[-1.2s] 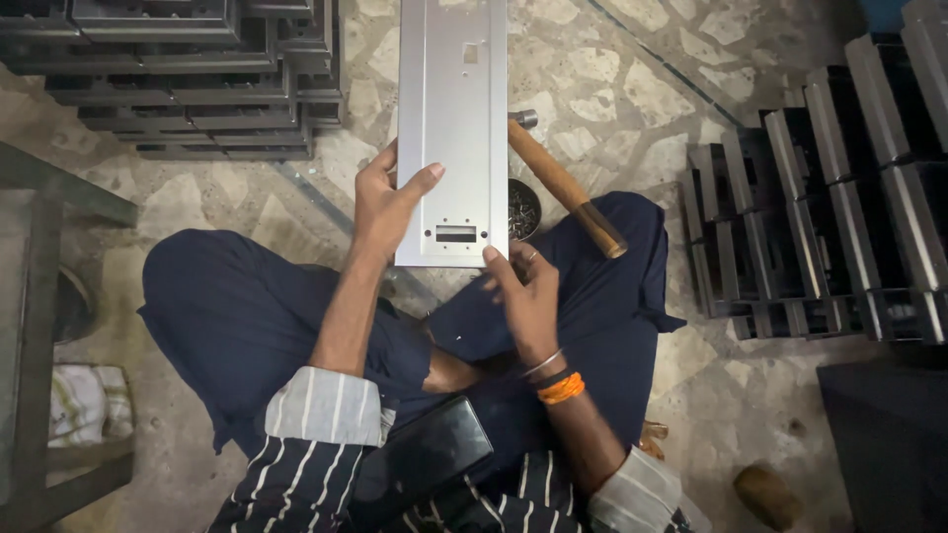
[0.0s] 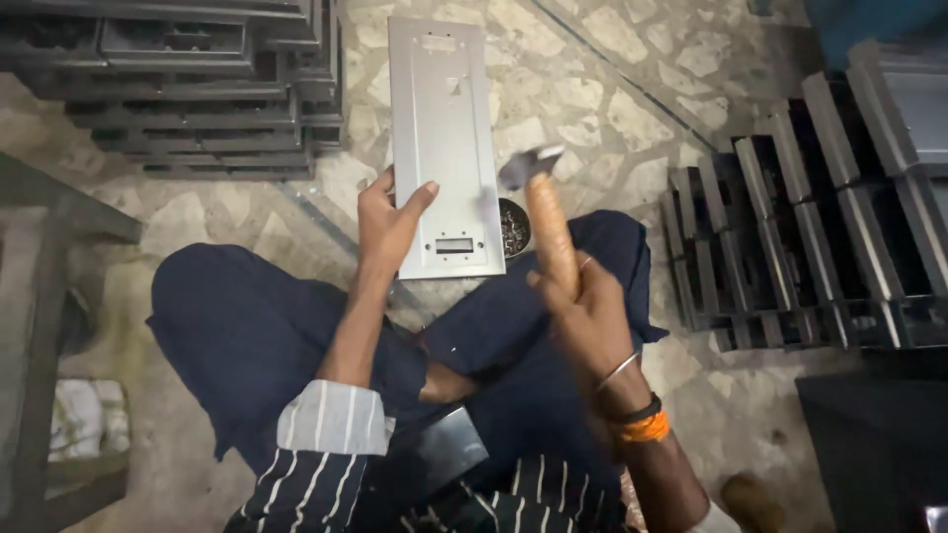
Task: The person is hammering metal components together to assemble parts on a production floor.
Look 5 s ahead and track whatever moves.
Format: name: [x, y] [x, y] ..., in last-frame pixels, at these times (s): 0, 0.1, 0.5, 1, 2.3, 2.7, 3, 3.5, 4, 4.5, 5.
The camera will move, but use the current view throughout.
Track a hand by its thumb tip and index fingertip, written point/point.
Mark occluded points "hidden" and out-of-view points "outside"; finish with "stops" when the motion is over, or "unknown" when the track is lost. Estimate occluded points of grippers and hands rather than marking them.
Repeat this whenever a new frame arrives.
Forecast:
claw hammer with wooden handle: [551, 237] [531, 260] [486, 264] [514, 269] [522, 233] [519, 258] [483, 271] [488, 263] [509, 245] [484, 261] [499, 257]
right hand: [532, 277]/[543, 273] [517, 299]/[531, 285] [483, 305]/[510, 295] [506, 311]/[529, 309] [508, 276]/[534, 282] [504, 295]/[530, 296] [482, 308]/[510, 283] [482, 303]/[507, 287] [497, 291]/[522, 272] [485, 299]/[519, 289] [494, 294]/[525, 288]

